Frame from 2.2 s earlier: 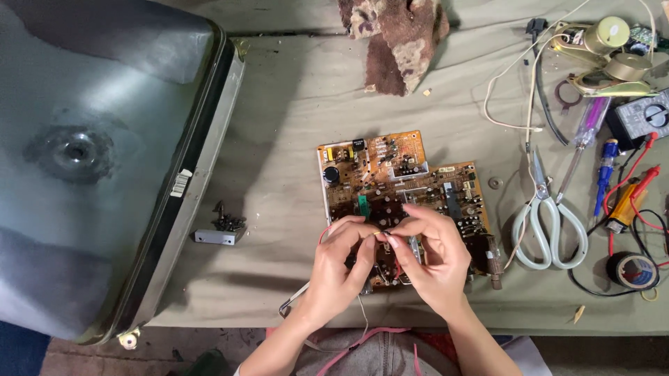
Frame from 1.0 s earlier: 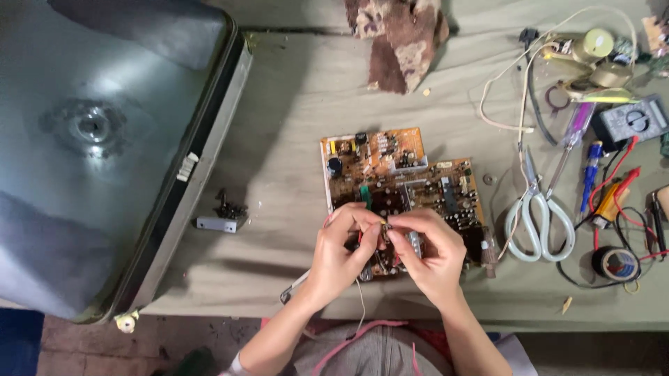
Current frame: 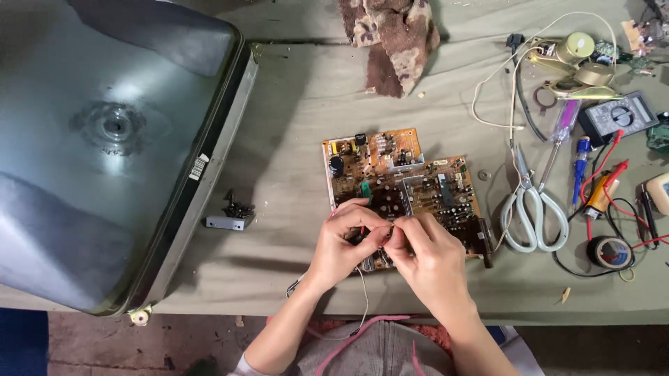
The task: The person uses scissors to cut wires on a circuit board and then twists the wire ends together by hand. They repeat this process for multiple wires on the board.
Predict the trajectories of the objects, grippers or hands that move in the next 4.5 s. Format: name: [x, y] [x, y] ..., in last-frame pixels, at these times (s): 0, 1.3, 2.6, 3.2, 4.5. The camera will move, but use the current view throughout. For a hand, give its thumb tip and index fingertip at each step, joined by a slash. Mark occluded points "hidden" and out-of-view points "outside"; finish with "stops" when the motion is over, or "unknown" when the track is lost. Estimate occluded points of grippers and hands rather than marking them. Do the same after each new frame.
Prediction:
right hand: [399, 227]/[398, 231] [410, 236]/[413, 245] [413, 230]/[414, 225] [410, 232]/[407, 226] [437, 232]/[434, 224]

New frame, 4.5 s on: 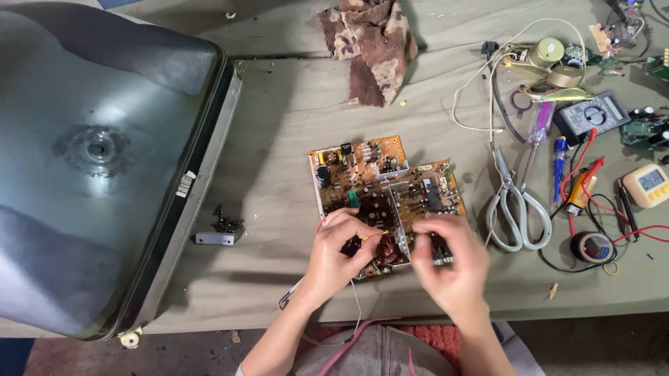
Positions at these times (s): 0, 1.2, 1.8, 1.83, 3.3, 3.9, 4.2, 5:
thin yellow wire: [383, 233] [388, 230] [397, 232] [398, 230] [369, 237] [380, 235] [387, 234] [378, 235]
left hand: [377, 236]/[376, 238] [381, 234]/[377, 239] [390, 233]/[390, 231] [391, 234]/[390, 231] [376, 235]/[376, 240] [385, 234]/[385, 236] stops
right hand: [422, 236]/[419, 228] [403, 235]/[397, 225] [409, 231]/[406, 239] [410, 229]/[405, 237] [402, 239]/[407, 237] [399, 242]/[396, 226] [402, 227]/[398, 239] [392, 231]/[393, 222]

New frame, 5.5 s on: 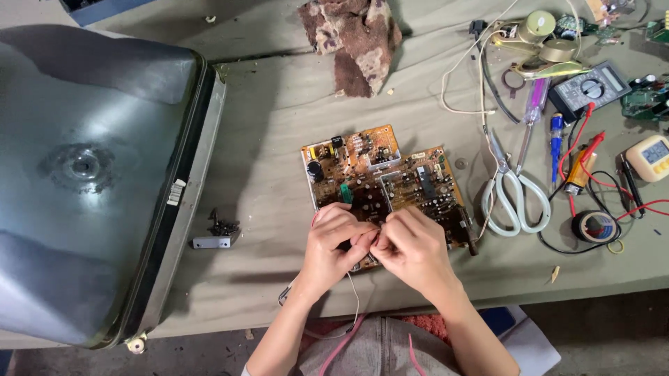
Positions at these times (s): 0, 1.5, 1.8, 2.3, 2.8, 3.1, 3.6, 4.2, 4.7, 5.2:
orange circuit board: [380, 200] [380, 200] [380, 200] [380, 200] [380, 200] [380, 200] [397, 226] [347, 227] [341, 222] [341, 222]
thin yellow wire: [376, 231] [366, 220] [363, 222] [362, 239] [355, 229] hidden hidden hidden hidden [363, 216]
left hand: [374, 230]/[376, 232] [361, 216]/[367, 214] [355, 224]/[359, 222] [359, 237]/[366, 234] [359, 214]/[366, 228] [389, 227]/[358, 248] [415, 301]/[416, 307] [360, 240]/[375, 227] [360, 229]/[359, 204] [365, 235]/[360, 206]
right hand: [386, 228]/[386, 244] [369, 218]/[369, 219] [367, 222]/[367, 224] [368, 224]/[370, 228] [413, 230]/[403, 231] [372, 280]/[384, 270] [433, 299]/[433, 282] [382, 186]/[368, 155] [493, 227]/[501, 211] [495, 223]/[516, 188]

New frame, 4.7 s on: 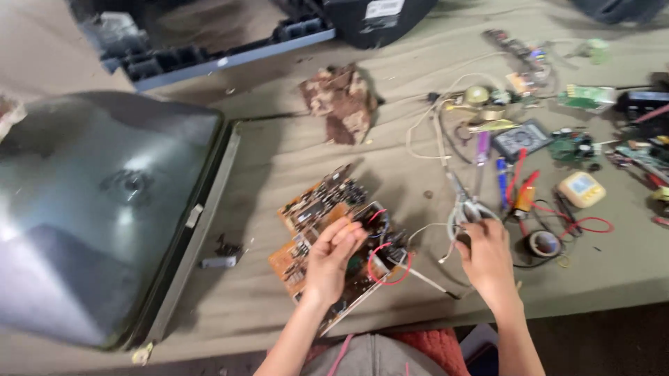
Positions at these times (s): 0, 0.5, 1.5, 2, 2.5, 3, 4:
grey-handled scissors: [467, 208] [463, 206] [557, 207] [374, 294] [371, 279] stops
left hand: [349, 239]/[347, 221] [353, 245]/[349, 223] [362, 249]/[353, 224] [352, 248]/[349, 225] stops
right hand: [459, 244]/[464, 230] [461, 241]/[474, 212] [539, 221]/[567, 213] [396, 292]/[371, 329] [393, 271]/[367, 314] [393, 274]/[366, 311] [390, 277]/[363, 310]

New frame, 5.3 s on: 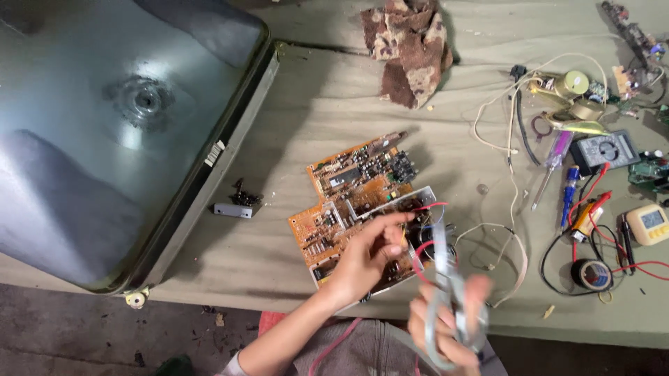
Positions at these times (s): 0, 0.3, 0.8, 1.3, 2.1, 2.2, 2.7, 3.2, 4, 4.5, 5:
grey-handled scissors: [448, 287] [588, 293] [543, 238] [543, 231] stops
thin yellow wire: [405, 230] [405, 229] [411, 233] [421, 244] [422, 236] [421, 236] [418, 233] [414, 236] [418, 230] stops
left hand: [398, 248]/[412, 219] [404, 243]/[408, 215] [411, 247]/[411, 219] [418, 257]/[422, 224] [415, 254]/[420, 222] [413, 254]/[418, 222] [412, 252]/[414, 218] [414, 253]/[415, 218] [416, 248]/[393, 216] [405, 278]/[418, 287] [389, 295]/[398, 297]
right hand: [478, 285]/[451, 322] [623, 309]/[573, 314] [528, 256]/[570, 246] [430, 239]/[427, 233] [425, 231]/[424, 229] [425, 231]/[425, 227] [419, 231]/[419, 227] [407, 228]/[410, 229] [459, 253]/[450, 250] [417, 278]/[422, 285] [534, 269]/[529, 269]

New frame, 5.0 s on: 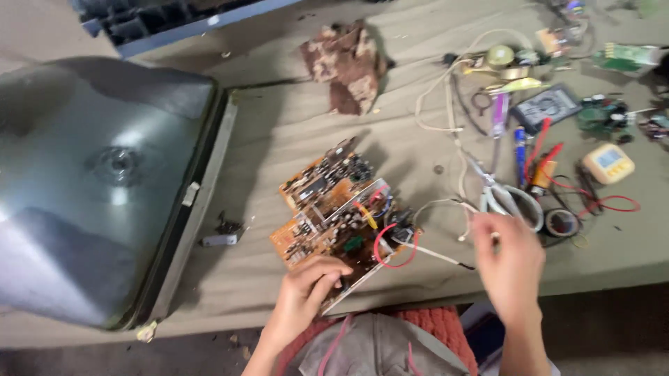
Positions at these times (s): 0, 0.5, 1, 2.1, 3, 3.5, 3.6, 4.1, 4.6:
grey-handled scissors: [499, 194] [503, 194] [415, 254] [405, 263] [502, 191] stops
thin yellow wire: [368, 216] [368, 216] [368, 216] [368, 216] [368, 216] [370, 201] [370, 198] [367, 203] [367, 204]
left hand: [337, 272]/[349, 273] [356, 303]/[347, 303] [356, 266]/[360, 252] [333, 279]/[333, 272] [246, 329]/[239, 335] [354, 199]/[357, 197] [356, 198]/[357, 196] [358, 195]/[360, 195] [357, 193]/[358, 191]
right hand: [479, 225]/[475, 227] [506, 214]/[517, 223] [431, 256]/[438, 249] [398, 272]/[419, 246] [491, 207]/[521, 202] [373, 212]/[376, 199] [376, 204]/[374, 200] [371, 195]/[369, 194] [371, 196]/[370, 194]

